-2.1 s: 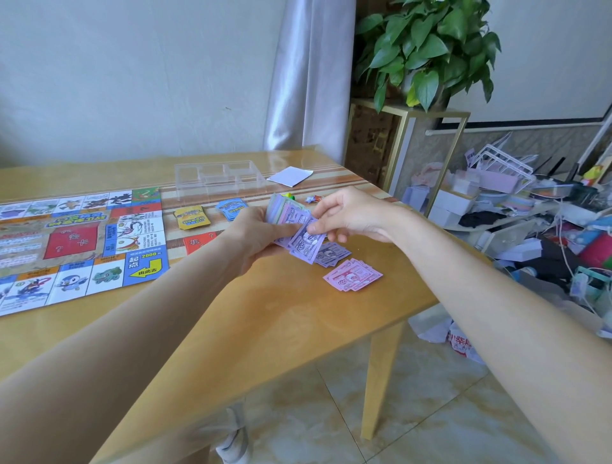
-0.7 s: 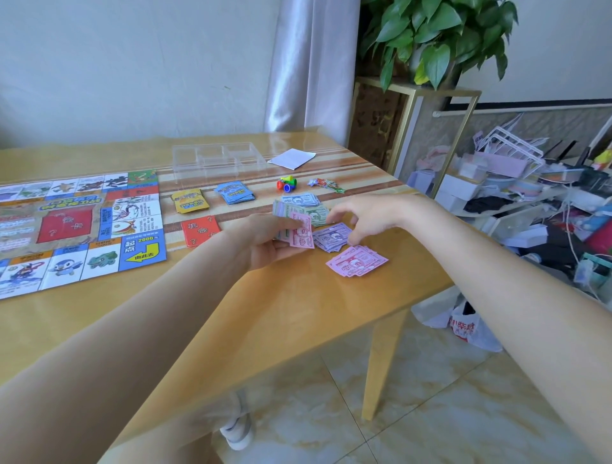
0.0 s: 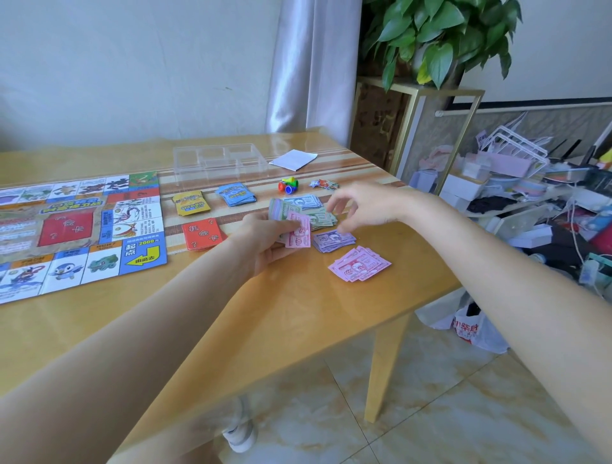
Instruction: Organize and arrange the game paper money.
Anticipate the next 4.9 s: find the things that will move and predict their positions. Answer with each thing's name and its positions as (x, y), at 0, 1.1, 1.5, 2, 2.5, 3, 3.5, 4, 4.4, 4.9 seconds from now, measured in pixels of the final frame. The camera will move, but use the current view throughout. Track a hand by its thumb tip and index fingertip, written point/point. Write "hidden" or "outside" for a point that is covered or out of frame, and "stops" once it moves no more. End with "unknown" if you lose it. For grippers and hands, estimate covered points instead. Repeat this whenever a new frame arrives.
bundle of play money: (291, 223) (317, 247) (324, 242) (295, 208) (263, 200) (279, 198) (308, 219) (307, 218) (295, 215) (286, 208)
pink play banknote: (298, 231) (354, 264) hidden hidden hidden hidden hidden hidden hidden hidden
green play banknote: hidden (319, 250) (325, 246) (309, 217) (309, 211) (316, 220) hidden hidden hidden hidden
pink play banknote: hidden hidden hidden hidden (264, 206) (285, 212) (336, 238) (355, 266) hidden hidden
left hand: (301, 227)/(298, 222) (325, 254)/(326, 259) (329, 250)/(335, 252) (312, 204)/(323, 213) (270, 204)/(276, 204) (291, 204)/(296, 205) (321, 228)/(331, 227) (317, 224)/(317, 220) (306, 218)/(320, 218) (299, 215)/(301, 206)
right hand: (332, 230)/(323, 211) (373, 273)/(345, 242) (369, 274)/(347, 256) (316, 205)/(321, 209) (322, 207)/(322, 203) (290, 206)/(298, 199) (342, 236)/(344, 226) (337, 223)/(340, 218) (320, 221)/(320, 211) (325, 215)/(321, 206)

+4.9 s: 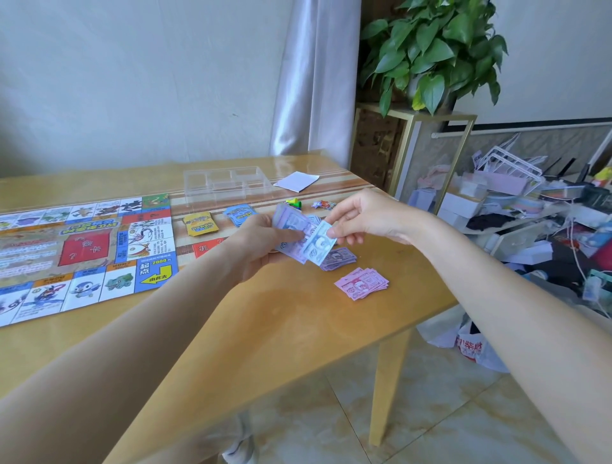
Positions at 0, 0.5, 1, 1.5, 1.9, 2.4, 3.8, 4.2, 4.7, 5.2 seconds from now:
bundle of play money: (291, 230) (259, 207) (275, 215) (292, 232) (289, 220) (278, 221) (301, 227) (310, 251) (308, 239) (296, 227)
blue play banknote: (318, 243) (299, 215) hidden hidden hidden hidden hidden hidden hidden hidden
purple play banknote: (295, 237) (262, 210) (284, 222) (335, 259) (335, 255) hidden hidden hidden hidden hidden
blue play banknote: hidden hidden hidden (290, 232) (297, 239) (314, 219) hidden hidden hidden hidden
pink play banknote: hidden hidden hidden hidden hidden (280, 223) (313, 239) (364, 283) (360, 281) hidden
left hand: (303, 236)/(305, 227) (266, 213)/(265, 206) (287, 223)/(287, 216) (294, 232)/(306, 232) (306, 235)/(307, 228) (287, 224)/(290, 219) (313, 236)/(321, 235) (320, 255)/(328, 252) (318, 232)/(325, 236) (309, 234)/(313, 230)
right hand: (328, 235)/(324, 227) (309, 209)/(310, 204) (294, 214)/(293, 208) (340, 262)/(341, 250) (300, 225)/(309, 222) (323, 216)/(323, 210) (323, 234)/(325, 228) (363, 279)/(364, 275) (318, 240)/(320, 231) (317, 237)/(321, 233)

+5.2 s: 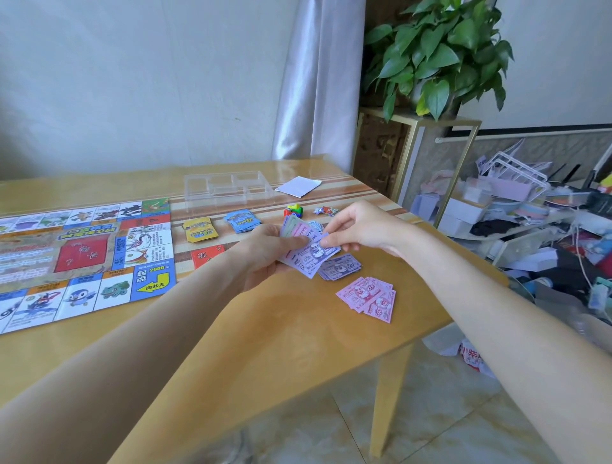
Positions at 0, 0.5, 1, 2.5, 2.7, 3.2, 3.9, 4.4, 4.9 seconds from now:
bundle of play money: (297, 235) (284, 244) (296, 247) (316, 274) (319, 276) (317, 277) (310, 239) (289, 229) (282, 232)
purple play banknote: (313, 255) (337, 260) (340, 266) hidden hidden hidden hidden hidden hidden
pink play banknote: hidden (286, 249) (300, 253) (364, 292) hidden hidden hidden hidden hidden
green play banknotes: hidden hidden hidden (317, 280) (320, 282) (317, 284) (314, 247) (302, 238) (303, 242)
left hand: (310, 242)/(314, 239) (294, 245)/(296, 244) (312, 247)/(313, 251) (335, 275)/(334, 286) (336, 279)/(338, 290) (335, 278)/(337, 290) (318, 236)/(337, 235) (296, 226)/(305, 230) (296, 234)/(301, 231)
right hand: (318, 246)/(322, 241) (338, 256)/(348, 257) (312, 223)/(321, 236) (370, 289)/(372, 280) (372, 279)/(365, 259) (376, 302)/(348, 279) (318, 236)/(323, 238) (311, 234)/(315, 226) (307, 236)/(314, 230)

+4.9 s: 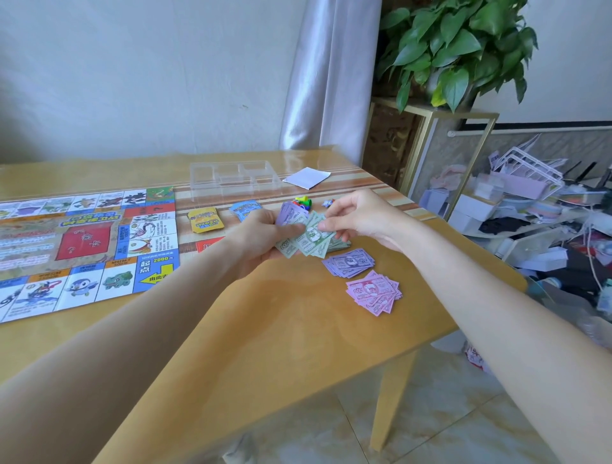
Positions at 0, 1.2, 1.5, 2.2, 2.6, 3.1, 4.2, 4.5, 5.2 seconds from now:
bundle of play money: (291, 225) (294, 234) (290, 224) (313, 237) (349, 230) (349, 258) hidden hidden hidden
green play banknotes: (314, 236) (329, 243) (331, 240) hidden hidden hidden hidden hidden hidden
left hand: (305, 228)/(311, 225) (303, 228)/(303, 229) (299, 218)/(301, 221) (320, 242)/(334, 245) (312, 232)/(317, 236) (333, 257)/(326, 258) (340, 269)/(331, 250) (345, 256)/(329, 247) (376, 294)/(356, 279)
right hand: (317, 230)/(324, 224) (328, 235)/(344, 230) (323, 211)/(332, 215) (314, 224)/(327, 221) (351, 224)/(349, 216) (348, 254)/(345, 242) (356, 269)/(338, 250) (364, 258)/(347, 237) (380, 287)/(363, 273)

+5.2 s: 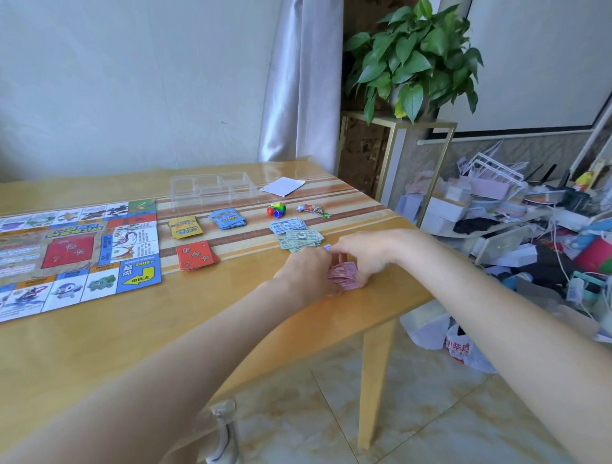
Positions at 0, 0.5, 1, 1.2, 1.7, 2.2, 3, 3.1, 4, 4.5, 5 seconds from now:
red card deck: (195, 255) (195, 255) (195, 255) (195, 255) (195, 255) (195, 255) (195, 255) (195, 255) (192, 253) (178, 246) (156, 228)
left hand: (339, 283)/(322, 271) (340, 289)/(328, 264) (311, 240)/(307, 240) (269, 237)/(275, 241) (277, 232)/(280, 233) (299, 247)/(286, 234) (271, 228)/(277, 237) (260, 217)/(268, 225) (170, 191)/(178, 214) (171, 207)/(177, 221) (166, 203)/(194, 218)
right hand: (346, 279)/(331, 267) (362, 276)/(333, 258) (339, 246)/(323, 235) (303, 232)/(308, 225) (311, 246)/(297, 228) (315, 246)/(294, 233) (309, 231)/(297, 225) (299, 214)/(288, 214) (183, 243)/(208, 232) (180, 252)/(181, 225) (169, 213)/(161, 219)

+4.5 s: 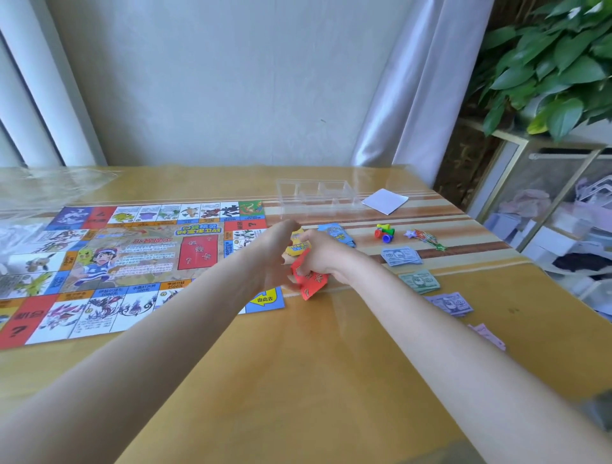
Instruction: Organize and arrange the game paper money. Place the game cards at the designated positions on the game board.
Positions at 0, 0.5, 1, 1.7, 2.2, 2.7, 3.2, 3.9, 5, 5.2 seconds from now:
red card deck: (310, 277) (305, 264) (267, 235) (196, 244) (209, 244) stops
colorful game board: (143, 258) (143, 258) (143, 258) (143, 258) (157, 266) (173, 260) (191, 265) (176, 263) (176, 263) (169, 264)
crumpled white plastic bag: (19, 237) (19, 237) (19, 237) (19, 237) (19, 237) (12, 236) outside outside stops
yellow card deck: (297, 246) (297, 246) (297, 246) (297, 246) (297, 246) (297, 246) (297, 246) hidden (307, 236) (308, 204)
left hand: (302, 231)/(302, 243) (297, 226)/(319, 242) (250, 238)/(260, 231) (186, 242)/(189, 244) (113, 262)/(118, 241) outside/(30, 248) outside (128, 227)/(134, 208) (272, 294)/(269, 251) (273, 294)/(268, 252)
right hand: (297, 273)/(295, 240) (296, 235)/(288, 240) (265, 214)/(261, 216) (219, 247)/(217, 251) (117, 248)/(123, 236) (91, 299)/(98, 268) (75, 270)/(86, 233) (129, 237)/(140, 212) (305, 241)/(302, 231) (308, 205)/(304, 199)

